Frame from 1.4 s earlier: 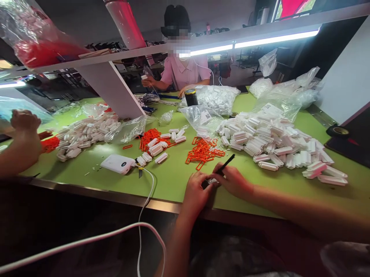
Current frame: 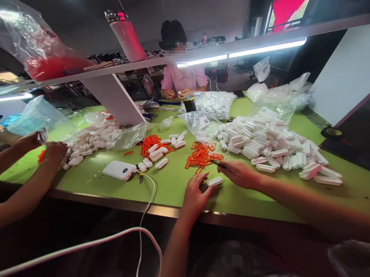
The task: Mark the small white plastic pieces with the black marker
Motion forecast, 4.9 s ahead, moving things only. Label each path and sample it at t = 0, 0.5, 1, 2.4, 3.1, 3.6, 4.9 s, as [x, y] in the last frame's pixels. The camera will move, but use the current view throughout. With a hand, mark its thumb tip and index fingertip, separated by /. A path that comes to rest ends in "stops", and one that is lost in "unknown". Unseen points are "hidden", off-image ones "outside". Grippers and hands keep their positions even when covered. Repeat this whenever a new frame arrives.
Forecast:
black marker: [220, 164] [231, 141] [219, 163] [226, 164] [219, 174] [225, 164] [227, 163]
small white plastic piece: [161, 163] [162, 163] [168, 164] [211, 184] stops
left hand: [212, 185]/[210, 175] [169, 168]/[166, 160] [171, 166]/[171, 163] [213, 187]/[212, 184] stops
right hand: [217, 168]/[218, 172] [230, 143]/[232, 139] [217, 165]/[218, 165] [214, 174]/[216, 175] [211, 181]/[214, 184] [213, 174]/[216, 179] [214, 173]/[217, 178]

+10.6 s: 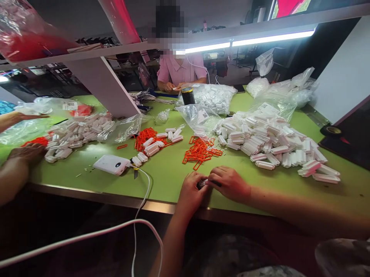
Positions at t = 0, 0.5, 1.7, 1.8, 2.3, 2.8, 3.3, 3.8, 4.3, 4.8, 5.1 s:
black marker: [225, 161] [225, 161] [223, 166] [222, 168] [225, 163] [223, 164] [218, 166] [226, 159] [221, 171] [225, 157] [224, 158]
right hand: [206, 181]/[210, 183] [211, 172]/[212, 176] [209, 175]/[211, 177] [209, 176]/[210, 177] [210, 172]/[211, 176] [209, 174]/[211, 176] [209, 173]/[212, 175] [212, 169]/[214, 173] [209, 177]/[212, 179] [211, 168]/[215, 172] [210, 170]/[214, 174]

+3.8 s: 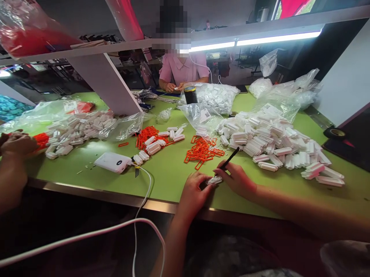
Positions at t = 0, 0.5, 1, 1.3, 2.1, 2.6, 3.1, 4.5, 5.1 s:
black marker: [229, 159] [224, 171] [228, 157] [227, 158] [228, 160] [226, 158] [224, 159] [229, 158] [228, 158]
right hand: [214, 169]/[216, 173] [211, 177]/[214, 179] [214, 168]/[217, 172] stops

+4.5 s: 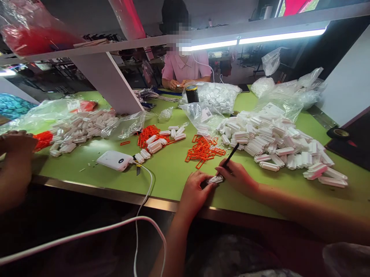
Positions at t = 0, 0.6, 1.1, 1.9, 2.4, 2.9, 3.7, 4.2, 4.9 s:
black marker: [230, 157] [229, 158] [219, 178] [228, 161] [224, 171] [229, 161] [221, 179] [229, 163] [229, 161]
right hand: [215, 167]/[218, 172] [214, 168]/[217, 173] [210, 178]/[214, 182] [214, 170]/[216, 174] [211, 176]/[213, 179] [214, 170]/[216, 174] [210, 180]/[212, 184] [213, 172]/[215, 175] [213, 171]/[215, 174]

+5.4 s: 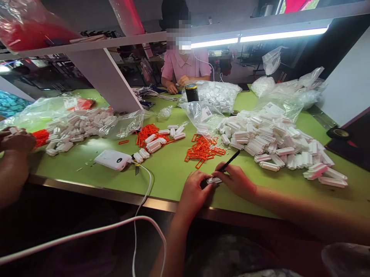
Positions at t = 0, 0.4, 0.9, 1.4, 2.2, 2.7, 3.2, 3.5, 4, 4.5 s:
black marker: [229, 162] [230, 160] [227, 162] [218, 182] [223, 182] [228, 160] [228, 161] [228, 161] [223, 179] [229, 160]
right hand: [213, 172]/[214, 175] [214, 170]/[216, 175] [212, 173]/[215, 176] [208, 182]/[211, 185] [209, 183]/[211, 185] [212, 171]/[214, 175] [212, 172]/[214, 176] [211, 172]/[213, 176] [209, 183]/[211, 186] [212, 170]/[215, 174]

